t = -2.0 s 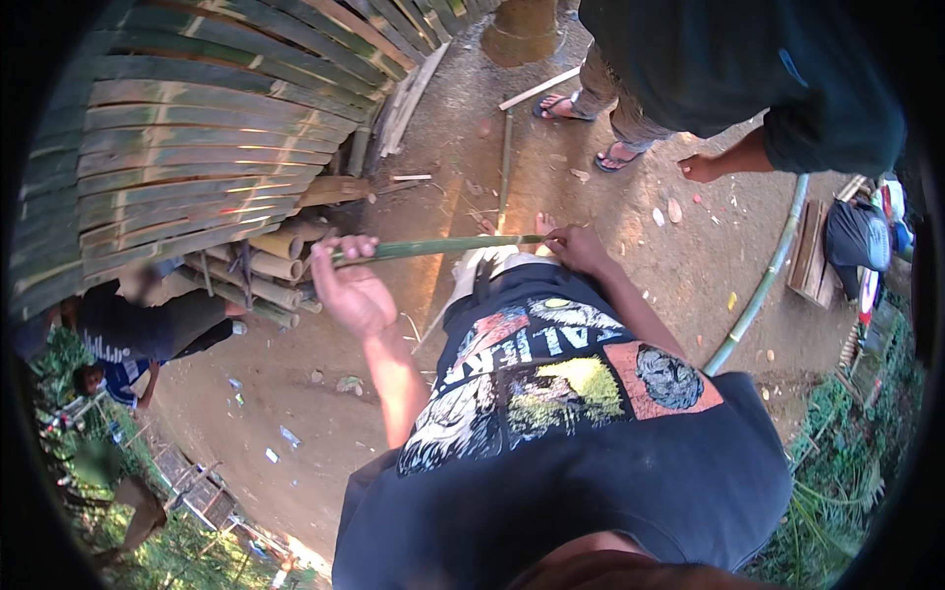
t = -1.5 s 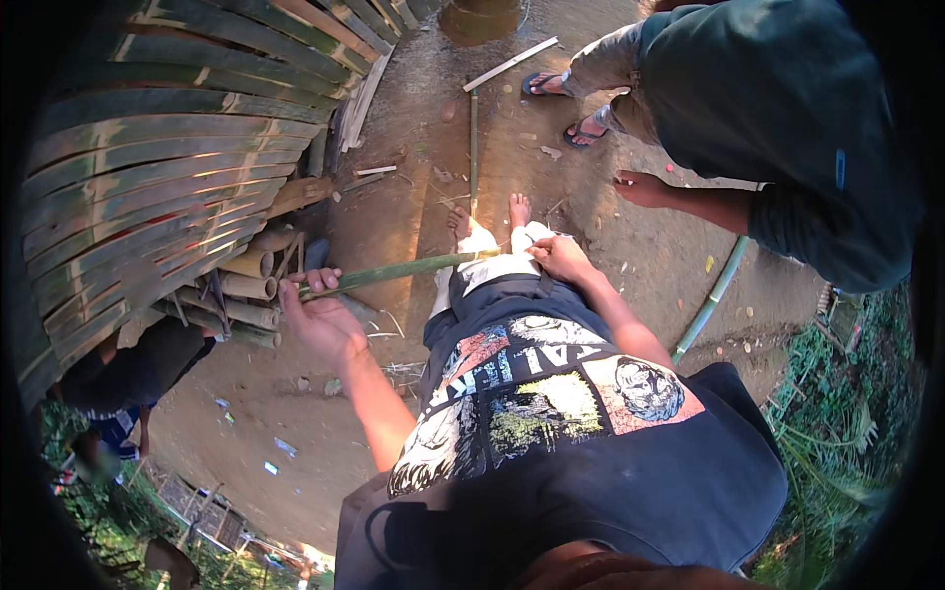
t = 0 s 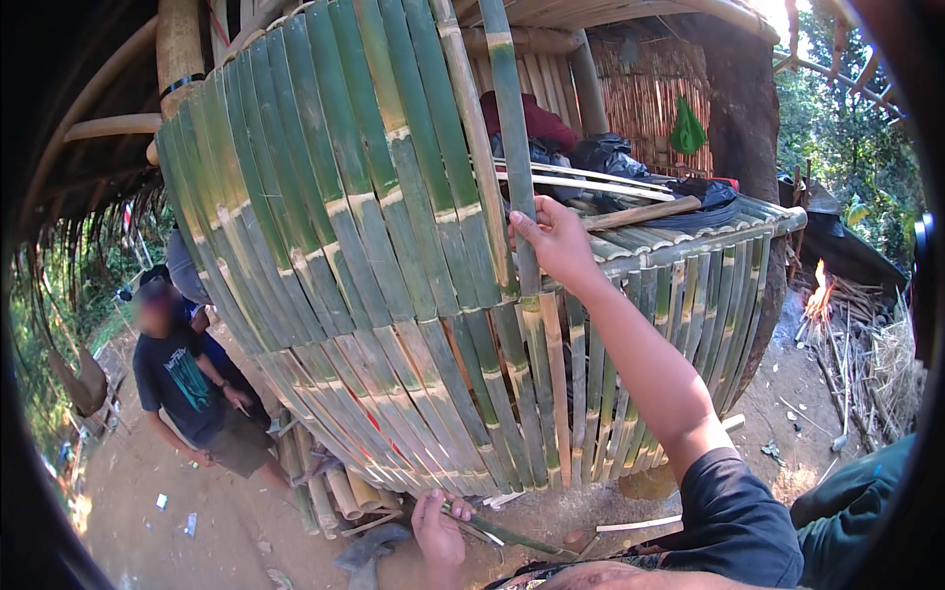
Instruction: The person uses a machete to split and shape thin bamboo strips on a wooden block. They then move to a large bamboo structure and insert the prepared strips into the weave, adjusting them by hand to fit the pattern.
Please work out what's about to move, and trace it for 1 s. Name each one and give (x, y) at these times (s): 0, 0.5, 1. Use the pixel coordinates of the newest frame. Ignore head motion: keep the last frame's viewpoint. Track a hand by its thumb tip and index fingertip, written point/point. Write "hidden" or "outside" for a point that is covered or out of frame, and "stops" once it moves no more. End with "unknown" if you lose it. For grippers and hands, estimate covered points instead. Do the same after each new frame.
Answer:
green bamboo strip: (509, 534) (503, 515) (476, 400)
blue-green bamboo strip: (512, 125) (611, 181) (557, 150)
left hand: (434, 494)/(444, 499) (431, 465)/(443, 472) (387, 288)/(426, 301)
right hand: (513, 215)/(514, 216) (623, 275)/(611, 263) (598, 180)/(599, 156)

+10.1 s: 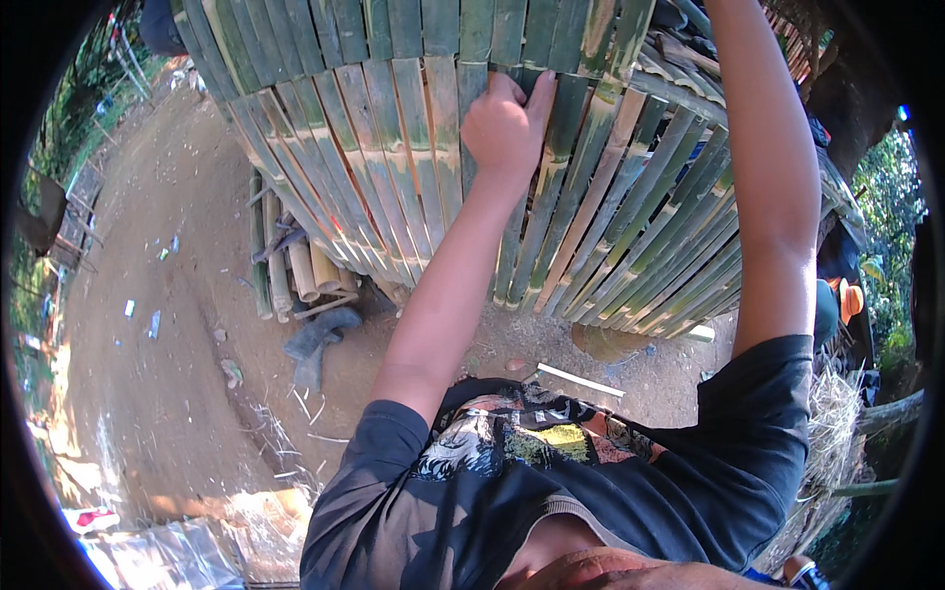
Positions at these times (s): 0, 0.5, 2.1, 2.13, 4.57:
green bamboo strip: (633, 24) (633, 17) (640, 1) (638, 1) (619, 60)
left hand: (549, 79)/(516, 106) (550, 78)/(520, 111) (589, 93)/(548, 101) (588, 93)/(549, 102) (567, 167)/(527, 124)

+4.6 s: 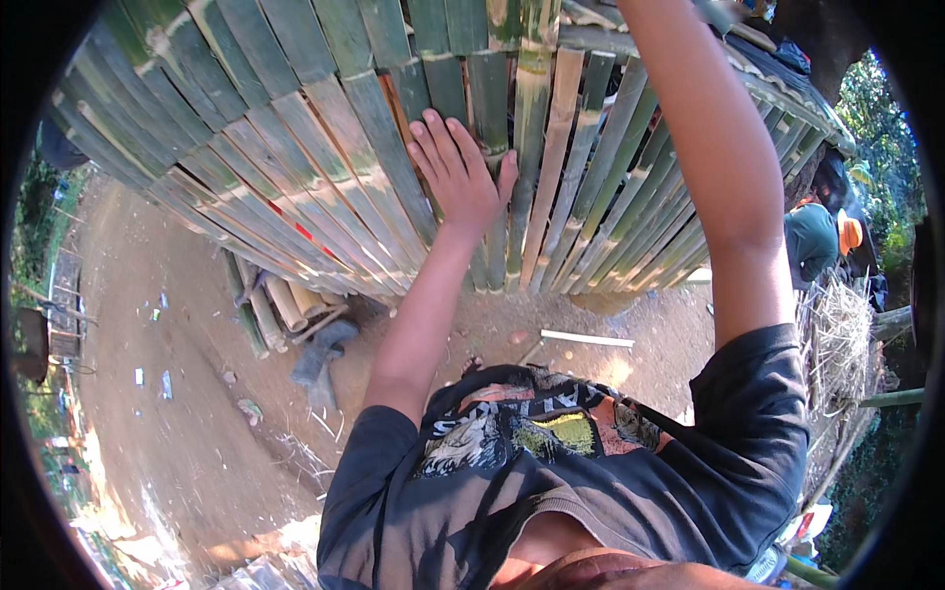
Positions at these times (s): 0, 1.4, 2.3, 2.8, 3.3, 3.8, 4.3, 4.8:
green bamboo strip: (540, 15) hidden outside outside outside outside outside outside
left hand: (511, 151)/(450, 117) outside outside unknown

